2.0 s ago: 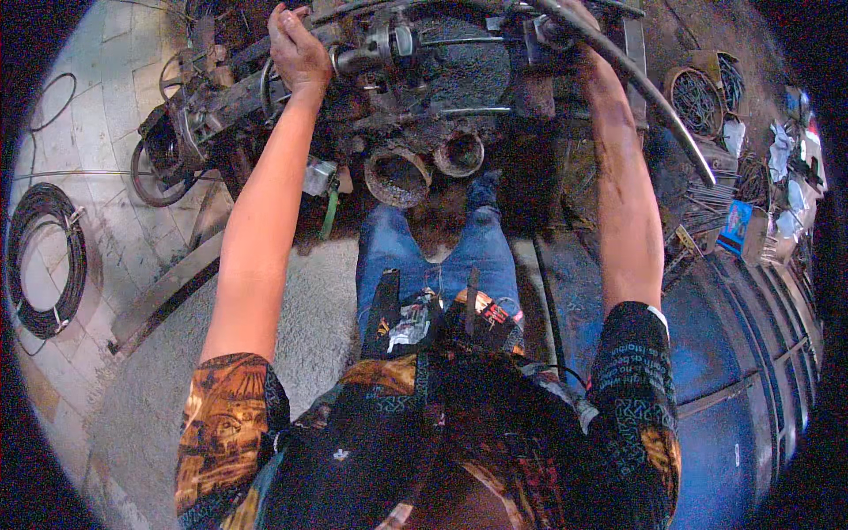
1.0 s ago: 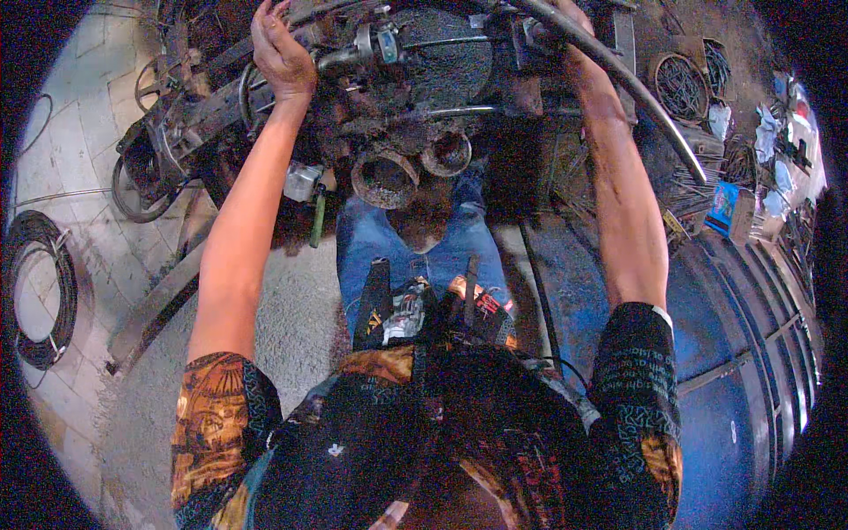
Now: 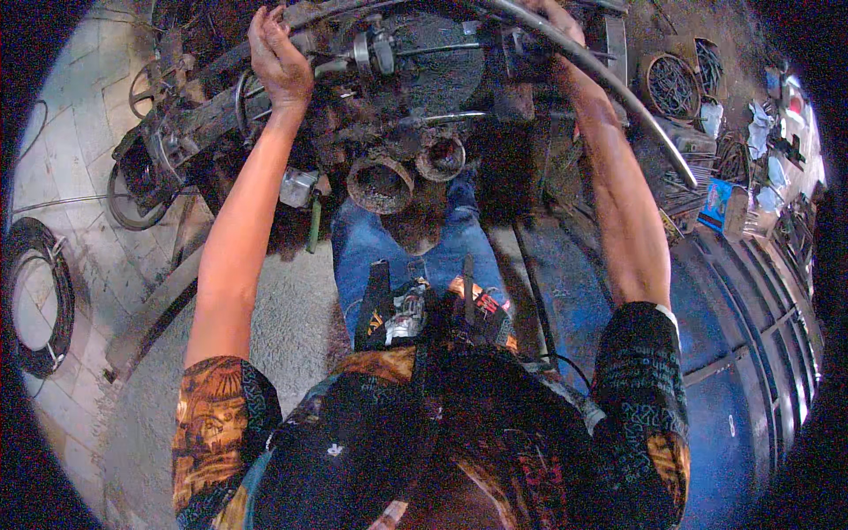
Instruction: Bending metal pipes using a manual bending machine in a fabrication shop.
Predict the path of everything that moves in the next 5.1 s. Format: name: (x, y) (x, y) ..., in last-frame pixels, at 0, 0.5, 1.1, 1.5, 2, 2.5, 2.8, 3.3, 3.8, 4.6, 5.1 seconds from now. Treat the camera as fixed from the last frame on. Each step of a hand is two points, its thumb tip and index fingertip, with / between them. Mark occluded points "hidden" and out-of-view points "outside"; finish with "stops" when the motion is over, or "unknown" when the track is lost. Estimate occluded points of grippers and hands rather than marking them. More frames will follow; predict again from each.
long steel handle bar: (549, 30) (549, 30) (549, 30) (549, 30) (549, 30) (549, 30) (549, 30) (549, 30) (510, 15) outside outside
left hand: (267, 24)/(268, 6) (260, 26)/(262, 8) (263, 27)/(264, 9) (268, 23)/(265, 7) (267, 22)/(263, 7) (261, 20)/(256, 7) (256, 23)/(251, 13) (277, 22)/(258, 13) (303, 197)/(277, 187) (304, 223)/(294, 218) (306, 223)/(297, 216)
right hand: outside/(510, 6) outside/(507, 5) outside/(510, 8) outside/(516, 6) outside/(512, 7) outside/(505, 4) (516, 0)/(497, 7) (486, 81)/(498, 64) outside (457, 19)/outside (465, 29)/outside

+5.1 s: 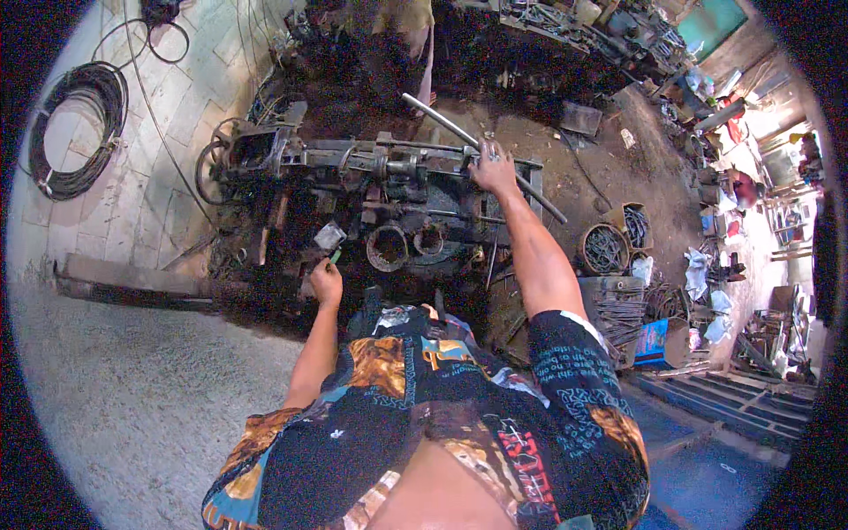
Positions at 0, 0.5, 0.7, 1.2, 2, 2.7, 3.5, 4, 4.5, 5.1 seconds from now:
left hand: (332, 264)/(326, 259) (332, 268)/(327, 264) (336, 270)/(324, 263) (350, 263)/(320, 259) stops

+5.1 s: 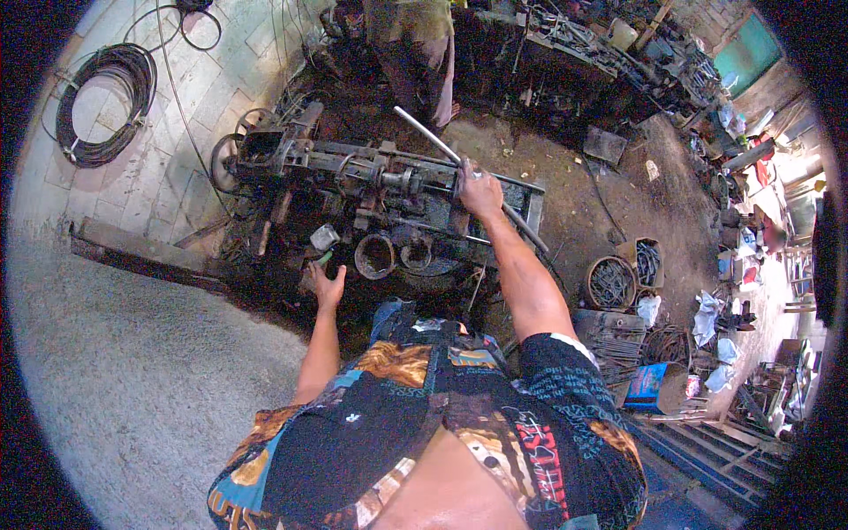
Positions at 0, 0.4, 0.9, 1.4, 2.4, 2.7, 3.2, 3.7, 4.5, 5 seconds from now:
long steel handle bar: (477, 174) (477, 174) (477, 174) (475, 174) (474, 172) (471, 171) (462, 166) (460, 165) (467, 170) (468, 171)
right hand: (464, 175)/(466, 157) (463, 174)/(469, 160) (462, 177)/(469, 159) (461, 178)/(465, 159) (463, 176)/(464, 158) (460, 172)/(456, 150) (448, 164)/(441, 137) (446, 159)/(439, 136) (458, 155)/(468, 156) (459, 151)/(467, 166)

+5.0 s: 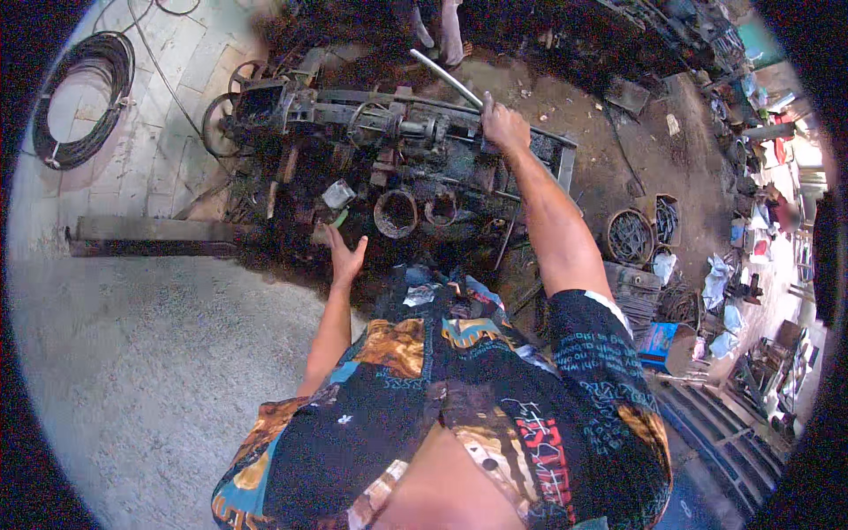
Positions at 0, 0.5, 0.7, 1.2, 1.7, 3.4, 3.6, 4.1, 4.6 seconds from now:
right hand: (488, 99)/(496, 114) (487, 100)/(495, 116) (496, 113)/(497, 96) (485, 97)/(495, 112) stops

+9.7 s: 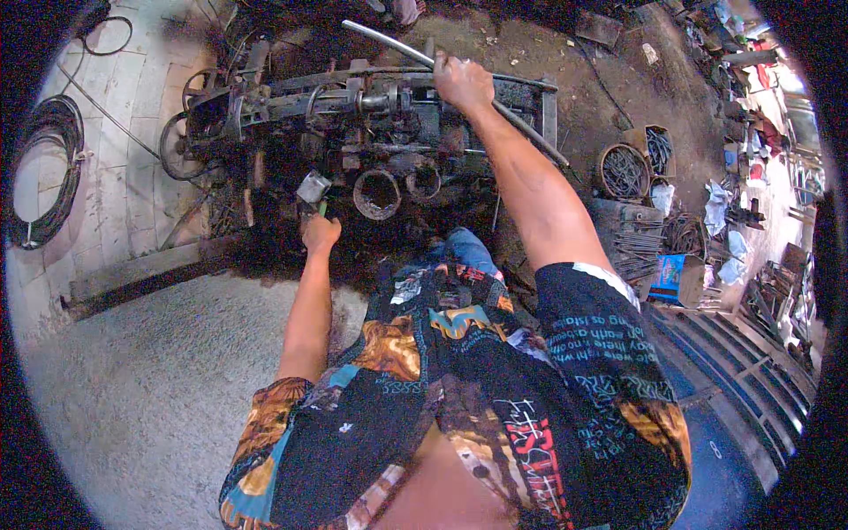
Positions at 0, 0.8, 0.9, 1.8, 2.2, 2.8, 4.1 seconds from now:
green switch lever: (322, 209) (323, 213) (325, 214) (341, 215) (348, 213) hidden hidden
thin metal rod: (497, 212) (497, 212) (497, 212) (497, 212) (497, 212) hidden (492, 188)
left hand: (335, 220)/(320, 220) (343, 226)/(318, 222) (345, 230)/(320, 224) (362, 226)/(347, 226) (370, 221)/(361, 225) (345, 283)/(343, 283) (238, 201)/(237, 200)
right hand: (441, 56)/(451, 75) (443, 68)/(447, 66) (442, 68)/(448, 68) (442, 67)/(452, 79) (444, 65)/(457, 71) (489, 186)/(498, 174) (483, 210)/(490, 213)

